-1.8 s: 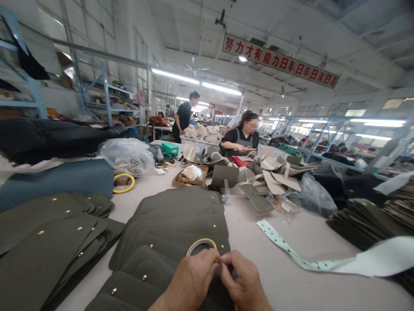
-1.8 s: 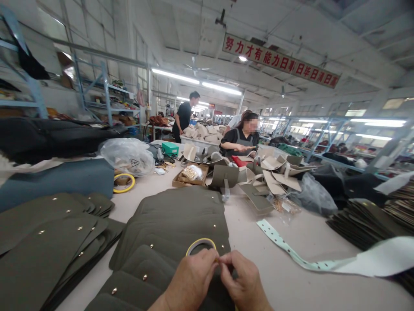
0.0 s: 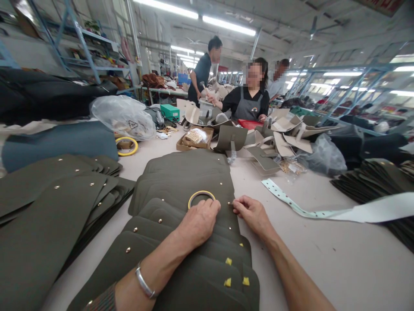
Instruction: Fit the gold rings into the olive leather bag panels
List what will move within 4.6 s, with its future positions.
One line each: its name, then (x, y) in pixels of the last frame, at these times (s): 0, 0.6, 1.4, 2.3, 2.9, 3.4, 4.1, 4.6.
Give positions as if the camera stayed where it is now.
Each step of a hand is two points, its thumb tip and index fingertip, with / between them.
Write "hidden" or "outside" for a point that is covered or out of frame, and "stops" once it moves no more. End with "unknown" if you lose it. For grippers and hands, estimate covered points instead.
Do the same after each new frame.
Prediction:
yellow tape roll: (202, 204) (203, 210) (203, 211) (203, 209) (211, 209) (212, 209) (213, 209) (207, 206)
left hand: (213, 213)/(216, 215) (212, 224)/(216, 225) (213, 224)/(217, 224) (212, 219)/(217, 225) (222, 218)/(229, 203) (221, 221)/(230, 209) (225, 220)/(224, 227) (220, 220)/(219, 222)
right hand: (235, 203)/(234, 208) (234, 229)/(234, 236) (232, 229)/(230, 233) (235, 228)/(228, 232) (233, 214)/(228, 211) (231, 219)/(228, 224) (232, 208)/(233, 214) (232, 210)/(232, 216)

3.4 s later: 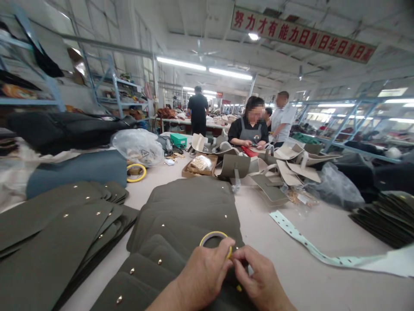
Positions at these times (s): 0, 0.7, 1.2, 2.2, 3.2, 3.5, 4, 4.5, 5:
yellow tape roll: (216, 246) (218, 246) (211, 242) (208, 247) (211, 240) (214, 242) (209, 240) stops
left hand: (227, 262)/(236, 247) (231, 262)/(230, 271) (225, 261)/(225, 263) (224, 259)/(223, 261) (226, 251)/(232, 233) (226, 254)/(232, 234) (223, 250)/(224, 255) (220, 252)/(220, 255) (220, 256)/(221, 258)
right hand: (238, 260)/(234, 267) (238, 246)/(240, 254) (239, 248)/(239, 256) (235, 243)/(233, 243) (239, 250)/(233, 247) (234, 252)/(228, 252) (233, 252)/(230, 257) (235, 237)/(236, 243) (232, 247)/(230, 252)

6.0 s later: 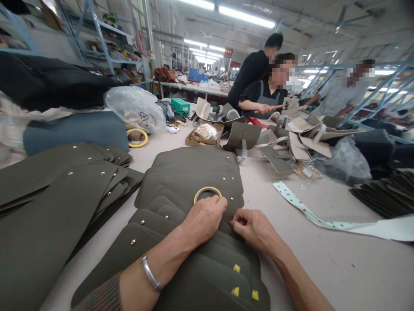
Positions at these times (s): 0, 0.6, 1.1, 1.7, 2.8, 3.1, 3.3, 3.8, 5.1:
yellow tape roll: (208, 200) (217, 201) (214, 201) (214, 201) (211, 200) (209, 200) (209, 199) (205, 200) (214, 198)
left hand: (223, 209)/(223, 211) (229, 214)/(234, 198) (225, 211)/(229, 214) (227, 210)/(226, 215) (222, 213)/(224, 217) (216, 212)/(224, 216) (215, 213)/(223, 217) (215, 213)/(221, 216) (226, 204)/(233, 192)
right hand: (236, 221)/(236, 227) (236, 212)/(229, 209) (237, 213)/(233, 216) (240, 200)/(240, 206) (236, 201)/(235, 200) (234, 201)/(230, 206) (233, 199)/(230, 205) (233, 204)/(231, 208) (239, 208)/(234, 209)

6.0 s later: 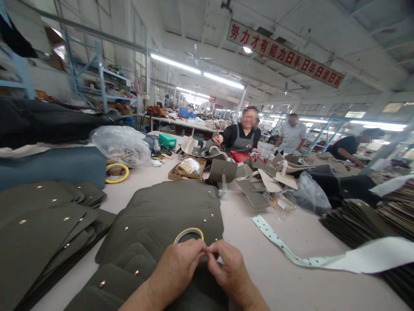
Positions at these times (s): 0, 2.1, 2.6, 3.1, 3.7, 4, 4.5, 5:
yellow tape roll: (189, 242) hidden (179, 242) (180, 239) (180, 240) (183, 242) (189, 241) (190, 241)

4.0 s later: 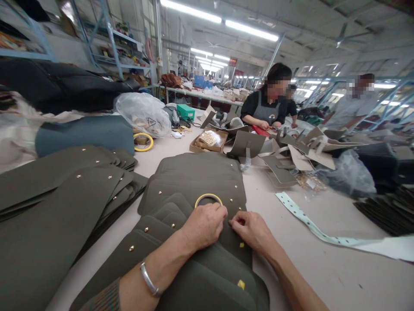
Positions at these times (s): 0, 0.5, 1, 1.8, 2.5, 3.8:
yellow tape roll: (209, 206) (215, 206) (216, 207) (210, 203) (209, 205) (217, 208)
left hand: (221, 218)/(224, 219) (226, 217)/(235, 199) (226, 217)/(232, 207) (220, 217)/(222, 220) (221, 217)/(222, 219) (230, 219)/(237, 201)
right hand: (233, 220)/(233, 228) (236, 215)/(234, 214) (236, 217)/(232, 220) (234, 202)/(233, 205) (235, 204)/(233, 205) (237, 218)/(230, 214)

